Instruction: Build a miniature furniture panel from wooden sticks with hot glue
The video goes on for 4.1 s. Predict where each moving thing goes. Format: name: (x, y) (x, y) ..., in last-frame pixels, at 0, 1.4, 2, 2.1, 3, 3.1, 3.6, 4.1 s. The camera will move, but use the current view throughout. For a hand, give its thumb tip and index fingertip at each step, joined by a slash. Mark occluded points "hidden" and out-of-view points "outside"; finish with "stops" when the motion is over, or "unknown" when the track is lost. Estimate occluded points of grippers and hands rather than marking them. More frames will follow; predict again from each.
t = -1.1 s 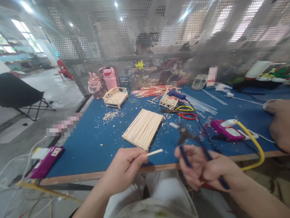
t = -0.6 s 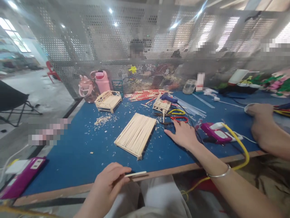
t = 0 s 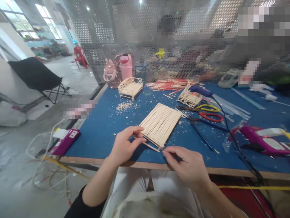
thin wooden stick: (148, 145) (159, 140) (153, 131) stops
wooden stick panel: (160, 125) (155, 115) stops
left hand: (144, 138)/(145, 132) (147, 137)/(150, 138) (141, 132)/(142, 129) (141, 130)/(142, 130) (140, 127)/(138, 127) (140, 127)/(138, 127) (140, 127)/(138, 127) (139, 128)/(139, 129)
right hand: (165, 150)/(162, 156) (170, 141)/(163, 143) (168, 132)/(164, 134) (168, 132)/(163, 134) (171, 131)/(170, 134) (171, 132)/(172, 134) (171, 131)/(169, 134) (169, 132)/(168, 136)

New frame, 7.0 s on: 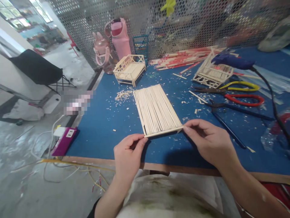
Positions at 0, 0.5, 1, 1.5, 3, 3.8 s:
thin wooden stick: (164, 131) (164, 131) (165, 129) (172, 131) (174, 137) (182, 145)
dark blue-handled nippers: (227, 115) (227, 115) (227, 115) (227, 115) (227, 152) (199, 149)
left hand: (144, 137)/(145, 137) (144, 136)/(146, 137) (146, 136)/(148, 135) (147, 138)/(140, 127) (184, 138)/(185, 140) (190, 147)/(196, 153)
right hand: (185, 127)/(183, 130) (186, 125)/(183, 129) (187, 124)/(183, 127) (202, 125)/(195, 131) (209, 162)/(193, 125) (201, 161)/(185, 130)

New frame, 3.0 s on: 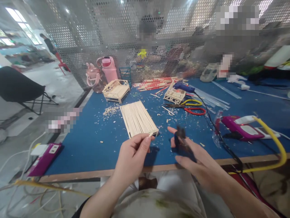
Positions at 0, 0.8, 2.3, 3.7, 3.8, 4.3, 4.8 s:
thin wooden stick: (147, 138) (153, 143) (152, 150) (142, 136) stops
dark blue-handled nippers: (184, 147) (170, 149) (180, 124) stops
left hand: (152, 137)/(156, 140) (157, 143)/(162, 148) (150, 153)/(159, 149) (131, 141)/(128, 139) (130, 141)/(129, 139) (129, 140)/(131, 138) (128, 138)/(129, 138)
right hand: (173, 155)/(163, 131) (171, 158)/(159, 135) (172, 126)/(181, 111) (159, 133)/(153, 135) (158, 133)/(153, 135) (158, 131)/(153, 134) (156, 130)/(156, 133)

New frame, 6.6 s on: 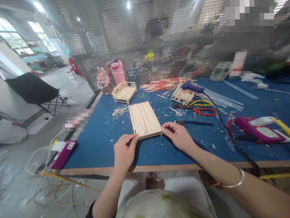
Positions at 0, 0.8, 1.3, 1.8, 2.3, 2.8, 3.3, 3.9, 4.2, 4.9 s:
thin wooden stick: (150, 134) (150, 132) (150, 133) (147, 134) (148, 135) (149, 133) (134, 135) (151, 150) (151, 150) (148, 155)
blue hot glue gun: (193, 88) (193, 88) (193, 88) (193, 88) (193, 88) (190, 83) (190, 100) (190, 134) (187, 132) (187, 136)
left hand: (136, 137)/(139, 136) (137, 136)/(138, 136) (136, 136)/(137, 137) (134, 136)/(137, 137) (135, 135)/(138, 137) (136, 136)/(138, 136) (122, 136)/(129, 141) (133, 146)/(138, 150) (134, 146)/(138, 150) (128, 149)/(133, 154)
right hand: (160, 129)/(162, 131) (163, 127)/(163, 130) (162, 128)/(162, 130) (157, 127)/(159, 131) (158, 128)/(160, 132) (183, 87)/(187, 82) unknown

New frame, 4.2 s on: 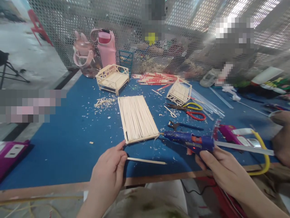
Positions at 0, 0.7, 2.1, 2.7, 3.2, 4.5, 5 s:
thin wooden stick: (145, 160) (145, 170) (148, 187) (146, 179) (143, 170) (146, 137) (145, 137)
blue hot glue gun: (189, 140) (193, 146) (159, 144) (212, 94) (187, 87) (191, 89) (191, 89)
left hand: (123, 156)/(128, 159) (116, 161)/(123, 168) (118, 172)/(123, 179) (117, 167)/(124, 175) (118, 163)/(125, 167) (131, 142)/(130, 142) (127, 138)/(127, 141)
right hand: (199, 149)/(191, 161) (195, 157)/(188, 163) (157, 155)/(167, 169) (209, 99)/(207, 91) (185, 89)/(182, 84) (164, 131)/(161, 135) (162, 131)/(160, 135)

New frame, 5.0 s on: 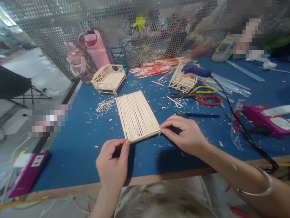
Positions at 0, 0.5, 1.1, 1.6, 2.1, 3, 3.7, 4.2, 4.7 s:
thin wooden stick: (145, 136) (145, 136) (144, 136) (144, 136) (144, 136) (153, 124) stops
wooden stick panel: (137, 116) (137, 116) (137, 116) (137, 116) (137, 115) (127, 121) stops
left hand: (126, 140)/(126, 142) (116, 141)/(118, 140) (120, 141)/(122, 140) (125, 145)/(119, 136) (127, 149)/(126, 142) (161, 171)/(164, 163) (159, 111)/(152, 101) (156, 103)/(144, 92) (115, 135)/(107, 119)
right hand: (162, 127)/(161, 132) (164, 129)/(160, 132) (165, 130)/(156, 129) (172, 134)/(166, 130) (161, 131)/(161, 136) (163, 110)/(158, 104) (183, 100)/(182, 102) (185, 101)/(183, 101) (183, 123)/(188, 116)

